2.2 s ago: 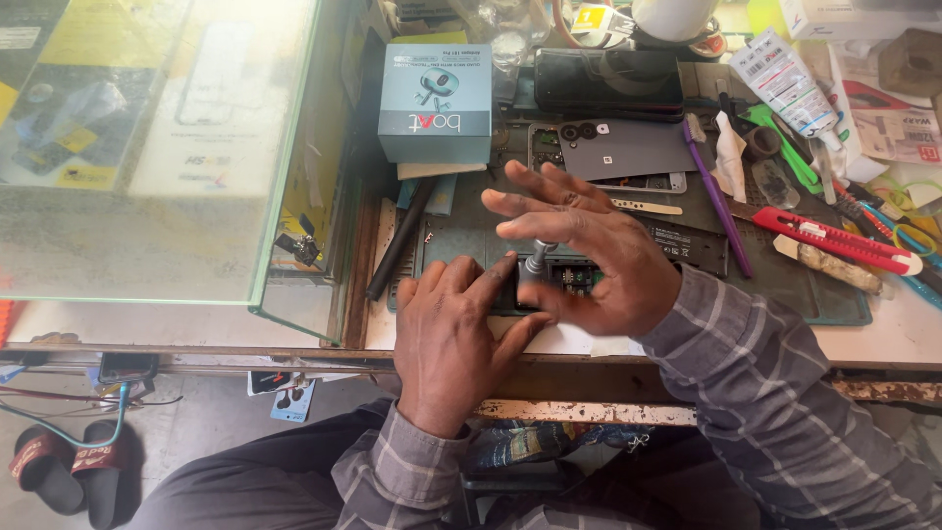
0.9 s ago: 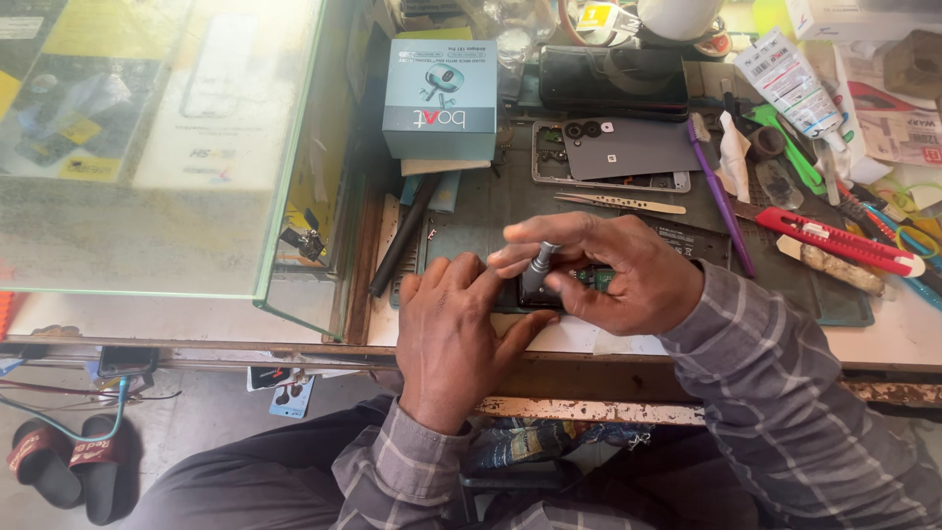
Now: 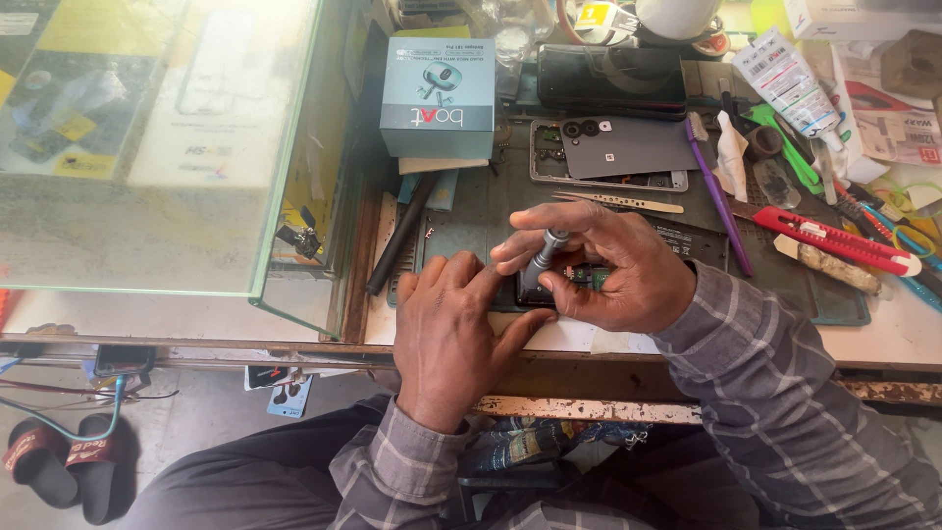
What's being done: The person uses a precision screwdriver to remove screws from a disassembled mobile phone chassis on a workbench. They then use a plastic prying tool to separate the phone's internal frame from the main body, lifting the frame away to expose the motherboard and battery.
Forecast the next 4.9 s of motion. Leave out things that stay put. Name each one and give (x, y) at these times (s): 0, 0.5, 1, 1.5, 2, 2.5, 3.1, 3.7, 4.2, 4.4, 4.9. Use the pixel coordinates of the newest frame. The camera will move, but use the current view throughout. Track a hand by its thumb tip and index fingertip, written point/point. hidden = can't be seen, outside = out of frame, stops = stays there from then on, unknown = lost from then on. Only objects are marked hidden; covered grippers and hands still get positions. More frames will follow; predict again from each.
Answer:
grey precision screwdriver: (543, 256) (539, 261) (535, 249) (535, 259) (536, 257) (534, 260) (549, 218) (546, 219) (537, 225) stops
black phone chassis: (574, 280) (574, 280) (575, 276) (574, 278) (575, 278) (573, 278) (563, 284) (558, 283) (548, 283) (540, 281) (537, 282)
left hand: (551, 321)/(510, 267) (547, 320)/(509, 264) (551, 319)/(519, 249) (545, 320)/(512, 260) (549, 320)/(514, 257) (548, 319)/(514, 255) (549, 309)/(506, 255) (547, 308)/(507, 256) stops
right hand: (547, 279)/(518, 218) (544, 286)/(516, 220) (541, 285)/(514, 202) (543, 281)/(514, 214) (547, 275)/(516, 210) (545, 275)/(515, 215) (546, 235)/(541, 163) (538, 241)/(532, 172) (523, 245)/(510, 185) (531, 247)/(508, 183) (530, 254)/(509, 197)

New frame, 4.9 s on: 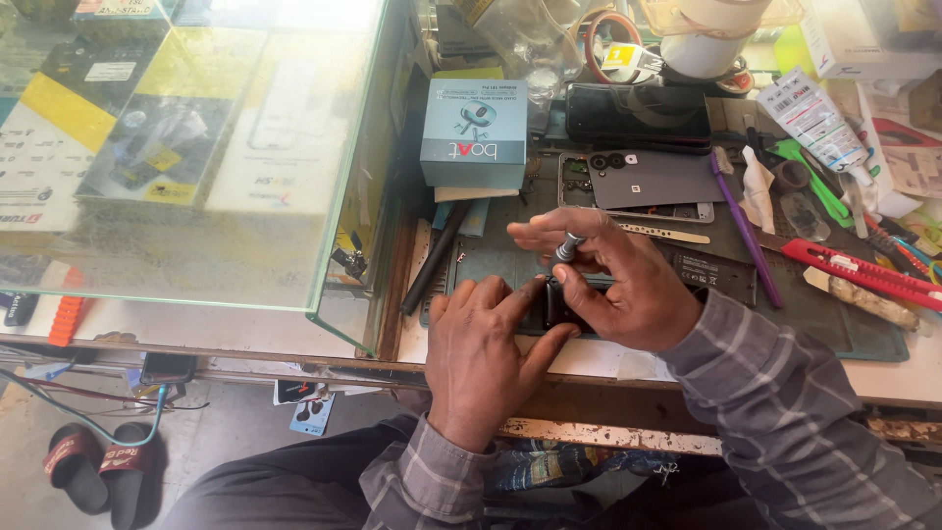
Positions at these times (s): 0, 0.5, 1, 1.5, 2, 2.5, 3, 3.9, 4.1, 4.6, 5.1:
right hand: (557, 277)/(538, 222) (547, 282)/(538, 226) (564, 264)/(549, 205) (581, 258)/(562, 197) (594, 256)/(557, 198) (596, 254)/(557, 200) (600, 252)/(558, 199) (589, 255)/(561, 199) (597, 251)/(560, 199) stops

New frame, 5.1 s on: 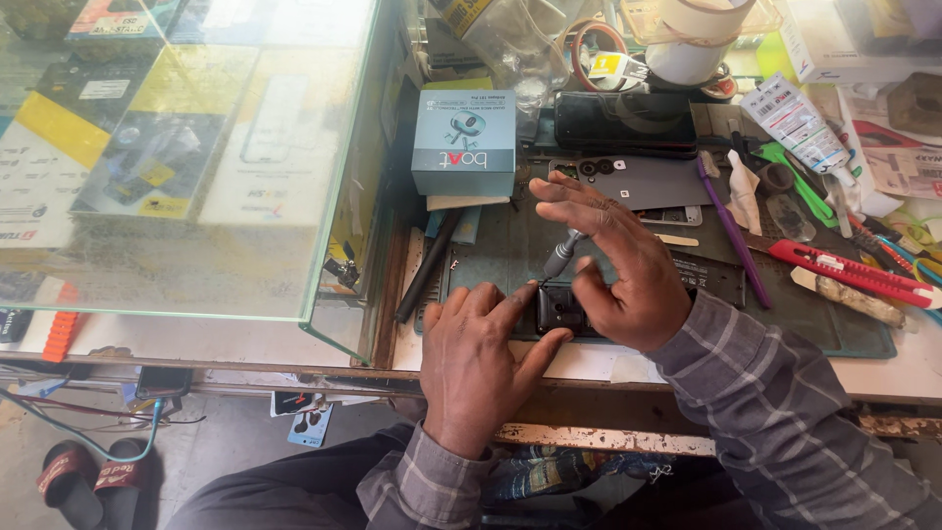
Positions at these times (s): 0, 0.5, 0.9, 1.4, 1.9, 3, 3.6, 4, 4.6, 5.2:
grey precision screwdriver: (561, 253) (560, 255) (562, 251) (644, 188) (736, 199) (675, 203) (545, 289) (546, 290) (547, 299) (547, 309)
black phone chassis: (564, 309) (563, 309) (563, 311) (594, 313) (593, 312) (590, 313) (532, 323) (528, 329) (581, 314) (580, 313)
left hand: (569, 336)/(530, 286) (567, 336)/(528, 286) (566, 338)/(528, 288) (564, 338)/(526, 286) (563, 340)/(526, 286) (562, 340)/(522, 287) (549, 342)/(523, 290) stops
right hand: (585, 263)/(544, 211) (576, 261)/(542, 215) (570, 272)/(550, 196) (641, 219)/(665, 118) (730, 203)/(732, 186) (652, 230)/(671, 180) (540, 316)/(538, 243) (540, 318)/(536, 246) (541, 330)/(540, 258) (545, 337)/(533, 274)

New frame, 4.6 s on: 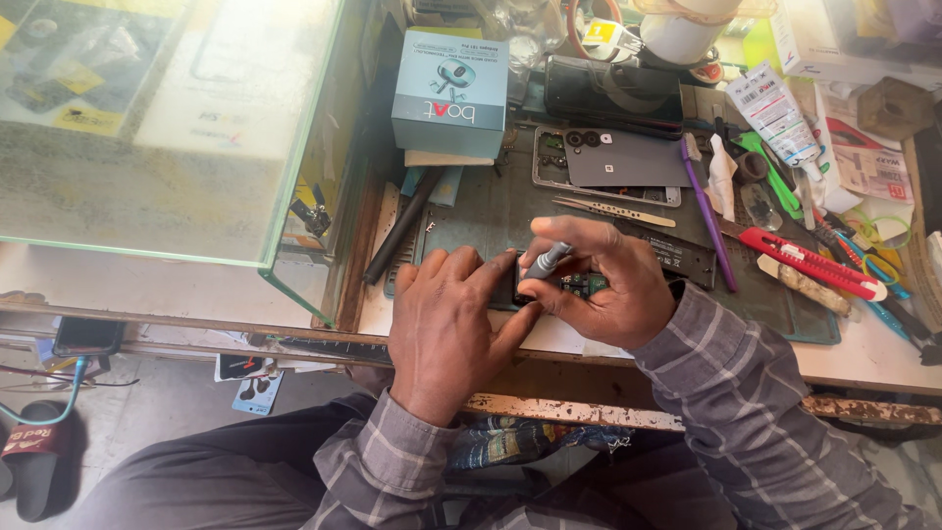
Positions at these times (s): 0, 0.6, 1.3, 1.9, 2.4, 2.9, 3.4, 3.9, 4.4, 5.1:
grey precision screwdriver: (543, 265) (543, 275) (543, 269) (543, 268) (545, 267) (547, 264) (545, 264) (547, 263) (605, 226) (750, 264)
left hand: (533, 312)/(509, 253) (538, 310)/(507, 258) (541, 309)/(505, 271) (538, 309)/(507, 267) (537, 311)/(503, 268) (542, 309)/(507, 272) (536, 311)/(506, 270) (540, 311)/(504, 280) (544, 310)/(510, 253) (546, 315)/(518, 254)
right hand: (531, 298)/(542, 220) (536, 304)/(535, 235) (540, 299)/(540, 227) (537, 301)/(535, 226) (540, 303)/(538, 225) (547, 288)/(536, 221) (541, 296)/(532, 222) (552, 289)/(539, 215) (610, 245)/(609, 174) (746, 273)/(771, 231)

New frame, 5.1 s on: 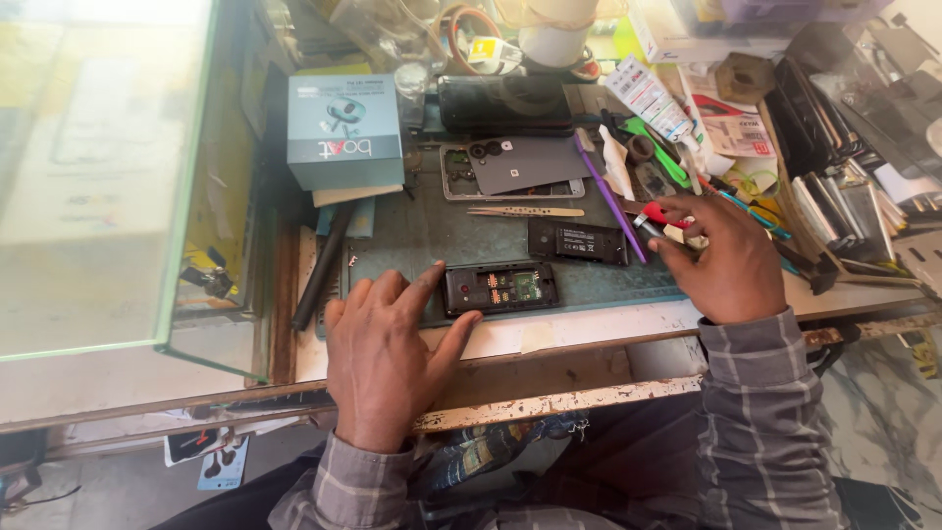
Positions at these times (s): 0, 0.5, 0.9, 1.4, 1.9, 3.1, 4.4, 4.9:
grey precision screwdriver: (655, 231) hidden hidden hidden (666, 247) stops
black phone chassis: (499, 287) (499, 291) (496, 290) (499, 285) (462, 264) stops
metal tweezers: (527, 211) (493, 213) (597, 178) (631, 261) (586, 324) (521, 316) stops
left hand: (475, 320)/(438, 266) (471, 324)/(433, 269) (474, 330)/(433, 257) (495, 316)/(473, 262) (459, 280)/(429, 237) (479, 294)/(449, 215) (479, 293)/(454, 225) (480, 291)/(454, 225)
right hand: (653, 240)/(664, 198) (501, 220)/(508, 210) (555, 153)/(559, 148) (629, 267)/(638, 251) (559, 315)/(556, 294) (538, 328)/(522, 312) (526, 323)/(518, 314) (527, 323)/(525, 309)

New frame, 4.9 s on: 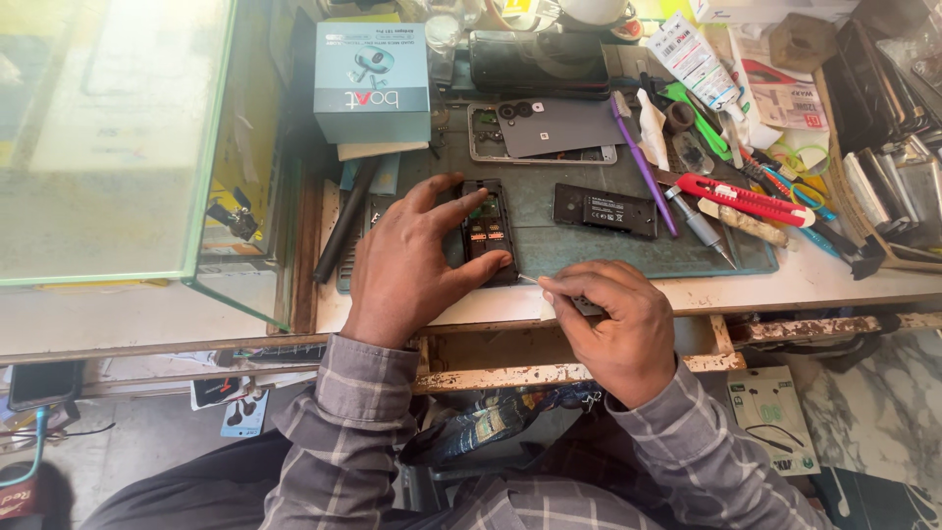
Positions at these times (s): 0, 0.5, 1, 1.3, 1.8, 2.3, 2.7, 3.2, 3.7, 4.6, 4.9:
black phone chassis: (487, 231) (488, 228) (490, 228) (490, 228) (488, 232) (488, 231) (483, 229) (487, 223) (491, 228) (530, 262) (532, 260)
metal tweezers: (545, 284) (657, 231) (697, 235) (721, 186) (569, 156) (557, 124) (586, 128) stops
prying tool with worn beige handle: (743, 222) (743, 222) (743, 222) (743, 222) (743, 222) (743, 222) (743, 222) (743, 222) (793, 223) (658, 330) (643, 347)
left hand: (504, 260)/(481, 192) (502, 256)/(474, 180) (501, 254)/(471, 182) (517, 274)/(466, 179) (518, 290)/(474, 185) (519, 292)/(476, 188) (534, 300)/(453, 167) (483, 265)/(460, 172) (492, 259)/(466, 204) (501, 276)/(503, 243) (499, 267)/(476, 178)
right hand: (550, 296)/(549, 281) (652, 238)/(654, 219) (682, 236)/(688, 215) (716, 203)/(718, 168) (576, 170)/(565, 153) (573, 131)/(565, 119) (712, 106)/(712, 84) (738, 219)/(741, 198) (746, 221)/(749, 205) (558, 288)/(573, 253) (556, 289)/(584, 274)

